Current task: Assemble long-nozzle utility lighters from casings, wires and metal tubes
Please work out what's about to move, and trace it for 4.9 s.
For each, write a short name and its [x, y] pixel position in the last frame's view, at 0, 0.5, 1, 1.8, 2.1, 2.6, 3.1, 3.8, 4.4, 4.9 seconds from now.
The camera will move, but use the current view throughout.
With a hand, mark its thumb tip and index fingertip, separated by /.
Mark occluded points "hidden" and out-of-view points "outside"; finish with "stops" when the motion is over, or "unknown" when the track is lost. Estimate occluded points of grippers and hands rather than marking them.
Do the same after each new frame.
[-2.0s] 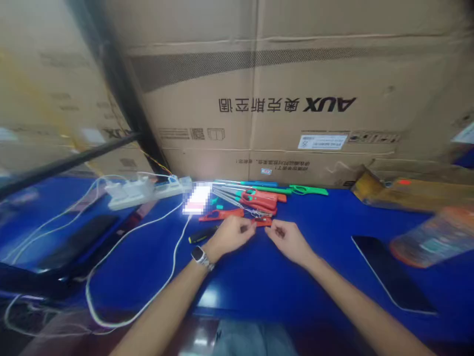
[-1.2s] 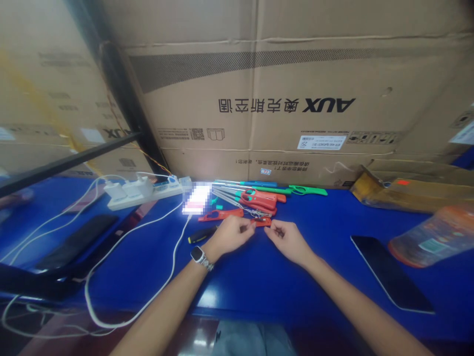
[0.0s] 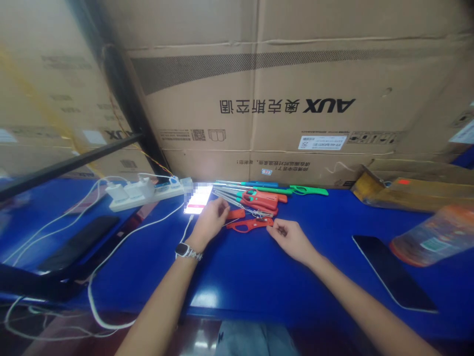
wired igniter assembly with metal tube: [258, 213] [258, 213] [257, 213] [251, 209] [252, 208] [252, 197] [252, 192] [251, 185] [253, 193] [256, 195]
left hand: [228, 208]/[228, 211] [230, 203]/[234, 207] [230, 203]/[236, 202] [233, 204]/[238, 205] [235, 202]/[239, 203] [241, 190]/[245, 189] [243, 183]/[247, 181] [242, 181]/[245, 178] [236, 195]/[241, 189] [243, 191]/[240, 206]
right hand: [267, 227]/[280, 237] [267, 221]/[274, 229] [269, 216]/[267, 216] [259, 206]/[261, 210] [261, 208]/[261, 212] [265, 206]/[262, 204] [261, 202]/[262, 202] [250, 200]/[252, 199] [274, 189]/[267, 196] [271, 188]/[263, 198]

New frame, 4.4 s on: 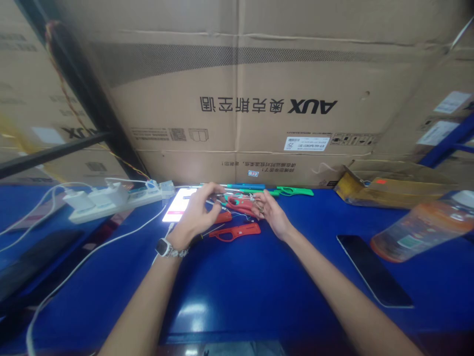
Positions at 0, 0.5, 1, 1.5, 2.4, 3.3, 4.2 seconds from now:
wired igniter assembly with metal tube: [238, 198] [242, 200] [242, 203] [243, 209] [243, 210] [242, 211] [239, 220]
left hand: [220, 201]/[225, 194] [228, 196]/[225, 211] [230, 198]/[221, 213] [232, 206]/[220, 221] [242, 210]/[242, 214] [241, 211]/[241, 215] [225, 226]/[227, 224]
right hand: [260, 193]/[253, 201] [257, 192]/[249, 202] [245, 209]/[245, 200] [245, 214]/[250, 213] [243, 215]/[240, 210] [244, 214]/[245, 216] [239, 229]/[246, 232]

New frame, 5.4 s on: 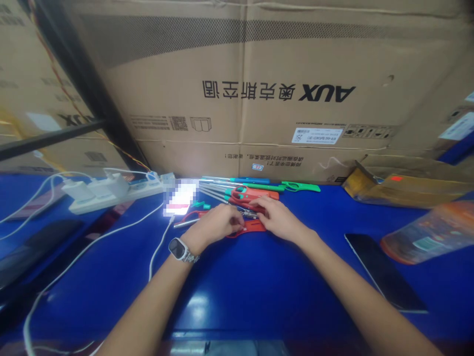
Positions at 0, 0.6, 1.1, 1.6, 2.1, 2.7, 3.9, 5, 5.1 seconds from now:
red lighter casing half: [248, 226] [246, 229] [246, 230] [245, 231] [245, 229] [238, 230] stops
left hand: [241, 226]/[244, 228] [241, 228]/[248, 230] [243, 228]/[246, 232] [241, 229]/[243, 233] [238, 230]/[240, 233] [219, 220]/[221, 223] [224, 213]/[222, 214] [222, 200]/[220, 200] [222, 201]/[224, 200]
right hand: [260, 215]/[247, 207] [256, 227]/[250, 227] [258, 226]/[253, 229] [256, 227]/[250, 228] [255, 227]/[250, 228] [254, 227]/[250, 227] [250, 217]/[252, 214] [248, 214]/[247, 207] [250, 216]/[247, 210]

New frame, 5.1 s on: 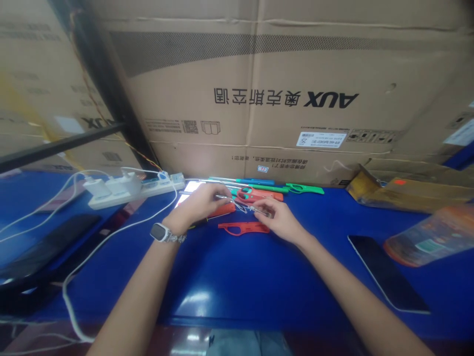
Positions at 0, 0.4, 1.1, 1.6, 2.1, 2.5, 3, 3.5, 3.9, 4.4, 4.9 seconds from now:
wired igniter assembly with metal tube: [246, 207] [250, 206] [252, 212] [251, 223] [250, 223] [250, 221] [248, 220] stops
left hand: [230, 199]/[231, 199] [237, 199]/[239, 201] [248, 216]/[249, 214] [244, 225]/[241, 232] [243, 225]/[240, 230] [240, 227]/[241, 227] [238, 225]/[240, 224] [240, 224]/[240, 224] [237, 226]/[239, 225] [237, 226]/[240, 229] [243, 224]/[245, 223]
right hand: [256, 214]/[253, 209] [253, 216]/[252, 210] [249, 220]/[249, 215] [256, 228]/[252, 226] [252, 228]/[251, 228] [250, 226]/[251, 225] [247, 225]/[249, 223] [247, 219]/[246, 218] [247, 222]/[243, 219] [247, 223]/[247, 224] [248, 224]/[248, 224]

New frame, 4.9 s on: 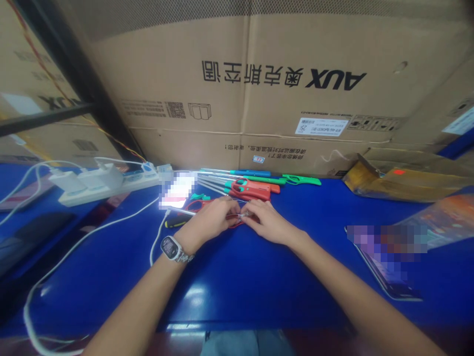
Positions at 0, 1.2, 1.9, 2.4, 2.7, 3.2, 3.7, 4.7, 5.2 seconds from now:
small green trigger piece: [197, 197] [197, 197] [197, 197] hidden hidden hidden hidden hidden [242, 207]
left hand: [239, 219]/[240, 217] [238, 220]/[235, 219] [232, 219]/[236, 212] [218, 215]/[220, 215] [228, 203]/[228, 205] [235, 212]/[239, 211] [208, 195]/[210, 197] [184, 187]/[190, 185] [240, 209]/[239, 207]
right hand: [243, 219]/[243, 218] [248, 218]/[245, 217] [249, 219]/[248, 217] [250, 220]/[249, 219] [251, 220]/[252, 219] [251, 214]/[251, 216] [252, 213]/[249, 209] [204, 190]/[205, 192] [250, 202]/[250, 204]

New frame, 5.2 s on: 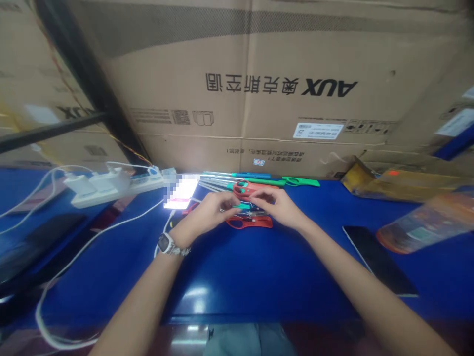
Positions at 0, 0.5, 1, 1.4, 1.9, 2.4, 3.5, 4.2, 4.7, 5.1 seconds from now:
red lighter casing half: [249, 222] [249, 222] [249, 222] [249, 222] [249, 222] [249, 222] [249, 222] [255, 218] [260, 214] [257, 216]
small green trigger piece: [244, 207] [242, 211] [238, 211] [236, 211] [238, 202] [239, 205] [239, 212] [241, 218] [254, 220] [250, 214]
left hand: [242, 209]/[241, 207] [243, 213]/[246, 213] [244, 216]/[244, 214] [240, 217]/[240, 212] [238, 205]/[245, 201] [240, 208]/[240, 203] [240, 218]/[239, 212] [246, 221]/[250, 219] [258, 225]/[263, 223] [253, 217]/[257, 214]
right hand: [251, 202]/[251, 204] [253, 220]/[254, 220] [253, 219]/[253, 217] [250, 218]/[254, 221] [250, 214]/[252, 217] [249, 214]/[251, 217] [249, 211]/[250, 216] [251, 221]/[251, 220] [265, 225]/[266, 225] [262, 219]/[259, 218]

